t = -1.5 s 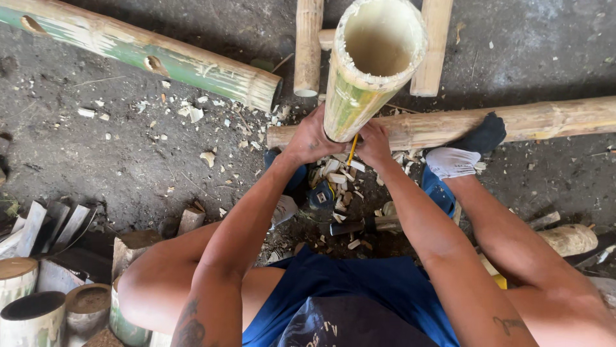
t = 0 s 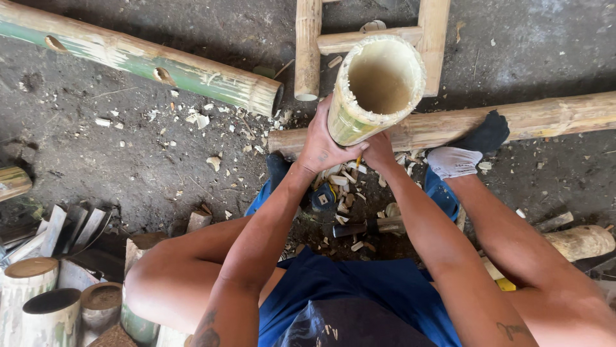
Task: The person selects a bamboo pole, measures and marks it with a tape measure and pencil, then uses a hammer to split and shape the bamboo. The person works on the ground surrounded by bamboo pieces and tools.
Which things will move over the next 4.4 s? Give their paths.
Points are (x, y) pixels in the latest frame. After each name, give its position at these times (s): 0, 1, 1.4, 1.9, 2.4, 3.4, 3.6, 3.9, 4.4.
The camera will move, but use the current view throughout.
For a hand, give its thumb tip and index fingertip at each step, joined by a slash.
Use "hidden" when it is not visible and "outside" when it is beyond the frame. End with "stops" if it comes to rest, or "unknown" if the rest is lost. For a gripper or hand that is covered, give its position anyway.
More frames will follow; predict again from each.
short hollow bamboo tube: (368, 98) (348, 111) (347, 112) (354, 94) (318, 47) (333, 29) (328, 50) (304, 49) (260, 4)
yellow pencil: (358, 162) (329, 170) (357, 162) (332, 135) (308, 108) (360, 108) (363, 131) (354, 174) (339, 191)
left hand: (366, 145)/(337, 90) (365, 143)/(339, 91) (366, 145)/(341, 91) (368, 139)/(340, 85) (365, 129)/(337, 71) (354, 92)/(327, 45) (354, 100)/(326, 58) (334, 110)/(316, 100) (303, 64)/(275, 50)
right hand: (352, 144)/(353, 129) (324, 167)/(326, 166) (350, 155)/(350, 159) (354, 137)/(355, 130) (329, 91)/(331, 80) (347, 119)/(349, 122) (359, 128)/(359, 136) (349, 172)/(352, 176) (340, 172)/(344, 171)

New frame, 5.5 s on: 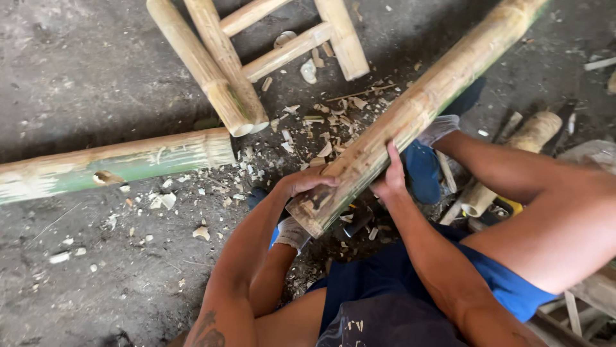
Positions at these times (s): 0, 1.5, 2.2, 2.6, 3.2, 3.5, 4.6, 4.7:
long tan bamboo pole: (443, 89) (514, 97) (452, 61) (414, 74) (421, 78) (426, 76) (412, 78) (412, 78)
wooden-handled chisel: (358, 224) (358, 224) (358, 224) (358, 224) (358, 224) (358, 224) (347, 170) (342, 165)
claw hammer with wooden handle: (447, 172) (447, 172) (447, 172) (447, 172) (447, 172) (447, 172) (425, 155) (419, 151)
left hand: (340, 183)/(340, 175) (453, 154)/(460, 176) (325, 174)/(316, 130) (293, 186)/(282, 144) (288, 187)/(276, 152) (292, 181)/(277, 155) (352, 188)/(338, 170) (348, 184)/(331, 166)
right hand: (394, 143)/(371, 142) (550, 126)/(499, 109) (371, 128)/(356, 133) (338, 144)/(332, 114) (346, 148)/(334, 120) (350, 204)/(350, 191) (416, 160)/(429, 153) (410, 160)/(420, 150)

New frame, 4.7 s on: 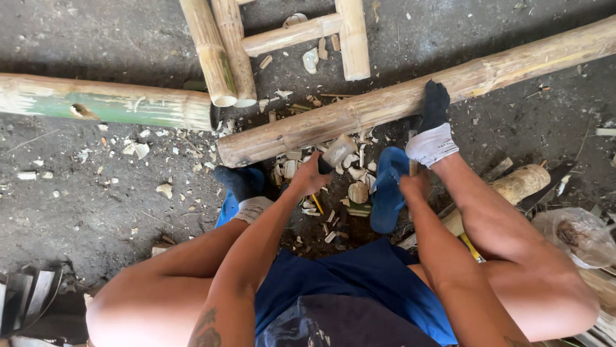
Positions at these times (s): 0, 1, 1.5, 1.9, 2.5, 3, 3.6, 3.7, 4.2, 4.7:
wooden-handled chisel: (332, 158) (294, 159) (290, 165) (295, 164) (292, 164) (291, 171) (259, 121) (264, 130) (280, 146) (275, 125)
claw hammer with wooden handle: (413, 169) (129, 175) (21, 164) (16, 175) (171, 125) (135, 132) (256, 97) (299, 123) (336, 143) (370, 182)
left hand: (330, 180)/(320, 155) (301, 147)/(292, 132) (303, 144)/(298, 140) (307, 147)/(300, 138) (308, 150)/(302, 144) (311, 153)/(309, 143) (276, 127)/(258, 125) (277, 125)/(263, 124) (291, 138)/(277, 138) (339, 140)/(312, 123)
right hand: (405, 176)/(419, 169) (224, 141)/(226, 133) (158, 134)/(166, 122) (167, 142)/(173, 131) (238, 127)/(246, 123) (228, 145)/(227, 141) (299, 99)/(307, 92) (321, 120)/(329, 110) (330, 146)/(334, 132) (330, 159)/(334, 148)

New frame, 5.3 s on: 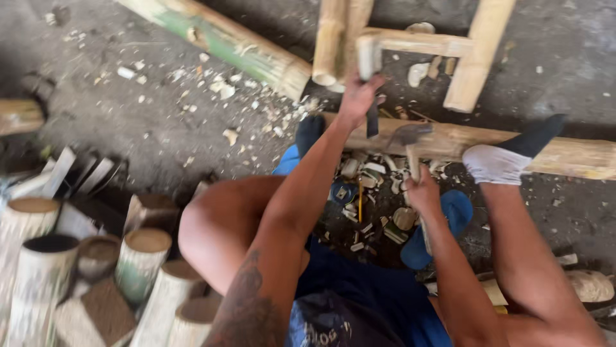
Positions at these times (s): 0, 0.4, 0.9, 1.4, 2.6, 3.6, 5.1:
wooden-handled chisel: (371, 82) (350, 94) (351, 94) (351, 94) (359, 95) (350, 100) (349, 110)
claw hammer with wooden handle: (416, 173) (418, 171) (422, 169) (422, 169) (435, 57) (299, 32) (412, 133)
left hand: (385, 77)/(380, 67) (362, 84)/(355, 78) (367, 86)/(363, 82) (367, 87)/(362, 83) (375, 96)/(371, 93) (368, 102)/(364, 96) (365, 102)/(359, 96)
right hand: (409, 176)/(417, 167) (410, 172)/(417, 169) (412, 165)/(418, 163) (412, 169)/(415, 167) (427, 89)/(435, 68) (323, 69)/(330, 57) (416, 150)/(426, 144)

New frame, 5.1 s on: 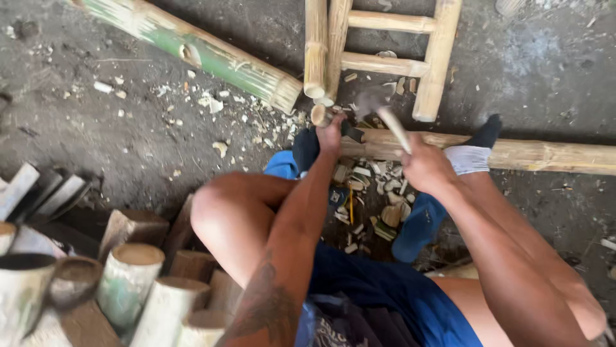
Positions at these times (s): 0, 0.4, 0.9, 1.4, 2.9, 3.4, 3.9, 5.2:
wooden-handled chisel: (331, 120) (314, 126) (339, 118) (406, 88) (428, 136) (428, 131) (422, 130) (388, 99)
claw hammer with wooden handle: (399, 135) (449, 185) (411, 177) (440, 186) (611, 185) (597, 178) (542, 157) (433, 189)
left hand: (345, 113)/(339, 108) (315, 111)/(312, 107) (348, 103)/(347, 103) (422, 87)/(411, 73) (423, 151)/(427, 125) (423, 149)/(425, 124) (415, 148)/(418, 130) (413, 104)/(405, 82)
right hand: (405, 149)/(411, 144) (441, 194)/(448, 186) (405, 176)/(406, 173) (432, 187)/(433, 182) (594, 164)/(593, 164) (591, 169)/(579, 165) (521, 161)/(524, 154) (423, 191)/(426, 187)

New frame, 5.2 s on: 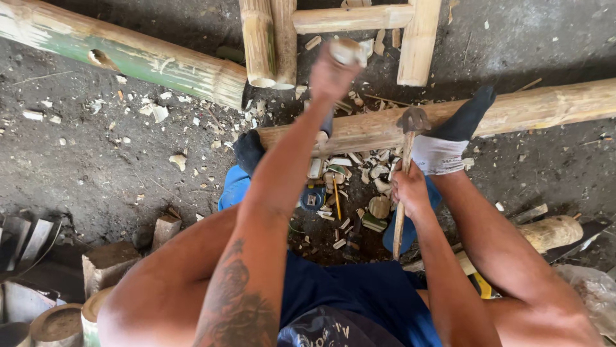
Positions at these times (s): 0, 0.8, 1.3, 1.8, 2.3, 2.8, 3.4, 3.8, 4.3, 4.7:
wooden-handled chisel: (339, 72) (277, 94) (298, 90) (289, 100) (283, 111) (283, 105) (289, 106) (284, 109) (329, 60) (375, 69)
claw hammer with wooden handle: (405, 169) (400, 161) (401, 162) (362, 49) (237, 49) (208, 31) (285, 91) (311, 112) (396, 155) (395, 161)
left hand: (368, 75)/(357, 49) (287, 77)/(281, 72) (312, 82)/(307, 73) (304, 93)/(299, 88) (298, 105)/(293, 99) (300, 101)/(295, 93) (302, 98)/(296, 91) (299, 101)/(293, 94) (342, 61)/(334, 50) (384, 77)/(362, 60)
right hand: (395, 173)/(398, 167) (387, 165)/(394, 161) (391, 162)/(393, 159) (363, 95)/(370, 74) (287, 98)/(286, 84) (263, 82)/(251, 45) (233, 43)/(229, 2) (332, 132)/(333, 113) (389, 158)/(390, 155) (385, 166)/(388, 162)

